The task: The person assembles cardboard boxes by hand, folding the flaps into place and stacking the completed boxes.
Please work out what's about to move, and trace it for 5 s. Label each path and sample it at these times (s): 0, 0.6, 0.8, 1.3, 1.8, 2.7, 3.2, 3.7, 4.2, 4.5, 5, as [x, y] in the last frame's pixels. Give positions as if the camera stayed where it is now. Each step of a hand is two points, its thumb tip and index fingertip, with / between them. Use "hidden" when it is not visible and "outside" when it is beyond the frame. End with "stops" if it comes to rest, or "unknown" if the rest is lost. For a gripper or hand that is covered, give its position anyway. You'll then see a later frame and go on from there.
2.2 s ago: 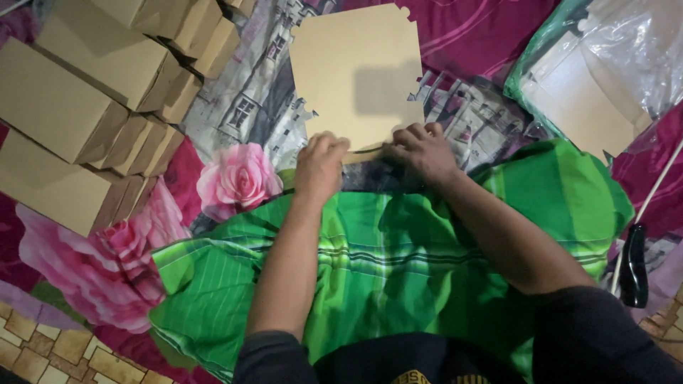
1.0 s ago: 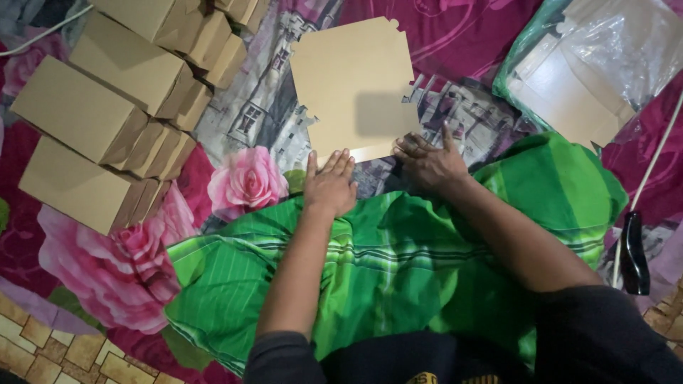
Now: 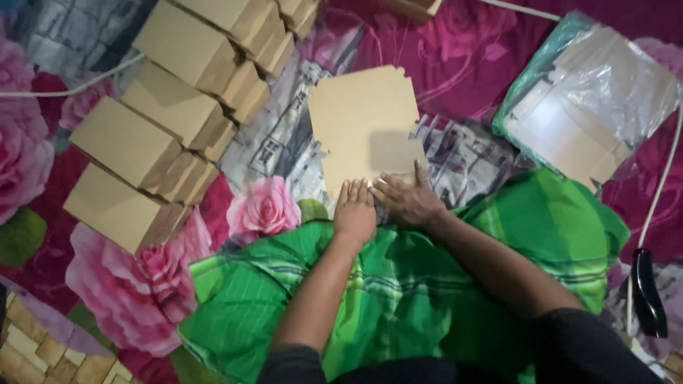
left hand: [369, 210]/[369, 190] [348, 209]/[346, 194] [341, 208]/[340, 195] [351, 201]/[349, 186] [346, 200]/[349, 194] [338, 157]/[339, 144] [359, 166]/[355, 142] [358, 170]/[348, 145] [338, 180]/[332, 153] [338, 182]/[336, 153] [360, 174]/[353, 149]
right hand: [385, 206]/[370, 193] [409, 200]/[402, 191] [413, 198]/[404, 189] [409, 189]/[405, 179] [398, 192]/[394, 180] [386, 156]/[385, 133] [371, 165]/[367, 139] [370, 175]/[370, 138] [394, 173]/[389, 140] [400, 166]/[387, 140] [369, 175]/[366, 145]

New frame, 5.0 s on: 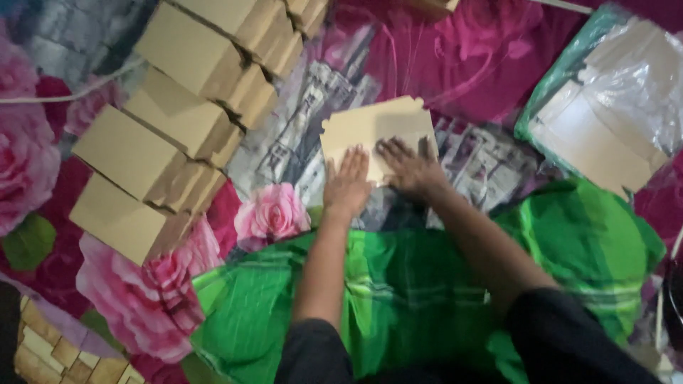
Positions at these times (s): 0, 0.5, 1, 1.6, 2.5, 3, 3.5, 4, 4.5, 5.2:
brown cardboard box blank: [379, 144] [385, 149] [373, 159] [381, 155] stops
left hand: [374, 182]/[365, 155] [335, 195]/[331, 162] [358, 186]/[342, 178] [345, 138]/[356, 124] [361, 197]/[366, 190] [350, 183]/[361, 170] [375, 195]/[378, 175] [364, 203]/[356, 177] [382, 202]/[375, 175] [357, 191]/[365, 174]
right hand: [382, 182]/[380, 150] [413, 183]/[408, 145] [369, 226]/[377, 192] [431, 169]/[443, 148] [413, 196]/[407, 177] [411, 164]/[404, 154] [389, 194]/[383, 178] [406, 190]/[396, 172] [384, 195]/[374, 175] [409, 176]/[401, 161]

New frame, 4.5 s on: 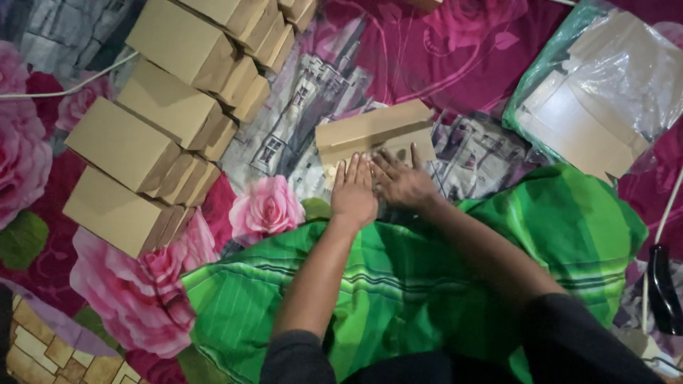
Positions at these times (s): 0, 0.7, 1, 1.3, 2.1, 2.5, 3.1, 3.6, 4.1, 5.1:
brown cardboard box blank: [376, 141] [372, 141] [375, 154] [371, 152] [362, 132] [361, 129] [362, 132] [362, 134] [368, 131] [372, 133]
left hand: [375, 191]/[368, 164] [350, 181]/[358, 165] [352, 186]/[357, 167] [349, 190]/[352, 178] [330, 153]/[330, 150] [341, 149]/[340, 131] [364, 158]/[357, 133] [342, 168]/[336, 140] [355, 164]/[353, 139] [344, 165]/[347, 157]
right hand: [377, 184]/[367, 164] [401, 165]/[393, 150] [406, 166]/[399, 153] [410, 166]/[401, 155] [391, 135]/[380, 122] [378, 150]/[371, 126] [367, 161]/[366, 133] [399, 156]/[392, 132] [373, 159]/[365, 134] [447, 144]/[441, 131]

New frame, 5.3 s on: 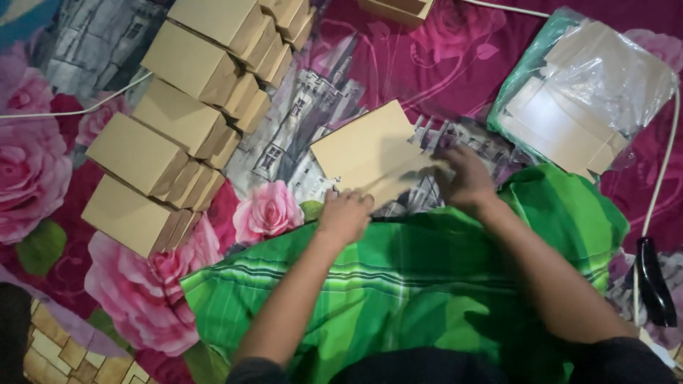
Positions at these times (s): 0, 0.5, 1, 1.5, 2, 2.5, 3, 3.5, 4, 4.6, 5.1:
brown cardboard box blank: [371, 158] [375, 147] [376, 149] [371, 145] [339, 167] [333, 167] [332, 165] [332, 167] [336, 168] [335, 164] [336, 162]
left hand: [364, 214]/[368, 200] [391, 212]/[391, 202] [351, 196]/[349, 173] [370, 194]/[381, 179] [367, 213]/[366, 217] [387, 190]/[388, 178] [387, 180]/[382, 180] [387, 181]/[380, 183] [386, 183]/[380, 185] [359, 222]/[353, 194] [358, 203]/[353, 204]
right hand: [435, 172]/[432, 158] [419, 182]/[412, 182] [427, 180]/[423, 161] [427, 169]/[423, 164] [401, 202]/[402, 188] [396, 182]/[397, 178] [398, 184]/[402, 169] [405, 183]/[408, 165] [399, 182]/[405, 163] [394, 198]/[391, 193] [401, 186]/[389, 176]

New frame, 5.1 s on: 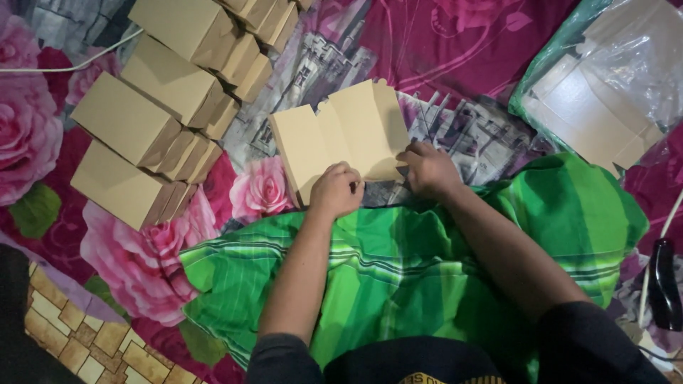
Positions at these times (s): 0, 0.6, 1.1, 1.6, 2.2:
left hand: [363, 184]/[358, 185] [358, 165]/[351, 171] [367, 167]/[345, 156] [358, 171]/[344, 156] [365, 172]/[345, 156]
right hand: [410, 169]/[398, 156] [383, 168]/[393, 139] [370, 169]/[390, 133] [372, 168]/[391, 131] [378, 170]/[391, 134]

